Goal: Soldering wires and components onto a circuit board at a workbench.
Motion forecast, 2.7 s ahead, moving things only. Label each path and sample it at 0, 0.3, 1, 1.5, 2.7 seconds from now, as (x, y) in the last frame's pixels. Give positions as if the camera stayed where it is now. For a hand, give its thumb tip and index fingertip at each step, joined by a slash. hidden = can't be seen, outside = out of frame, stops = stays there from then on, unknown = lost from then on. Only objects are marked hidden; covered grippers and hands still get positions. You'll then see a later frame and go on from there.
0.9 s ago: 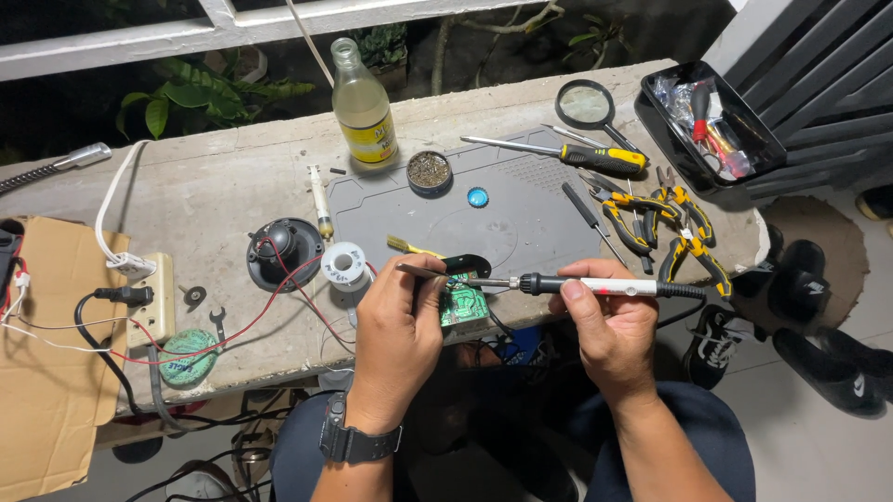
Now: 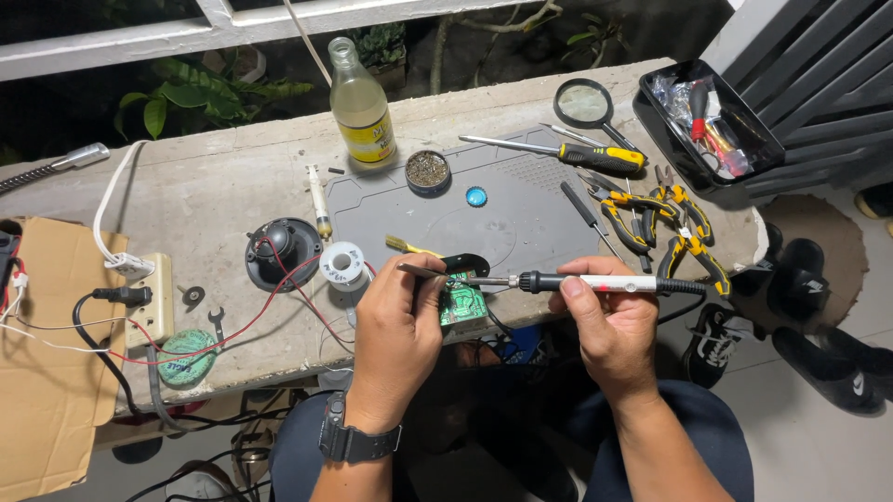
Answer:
soldering iron with white and black handle: (575, 283) (575, 283) (574, 281) (612, 261) (564, 243)
right hand: (566, 278)/(562, 272) (566, 277)/(562, 271) (566, 277)/(561, 269) (612, 257)/(606, 248) (560, 267)/(547, 256)

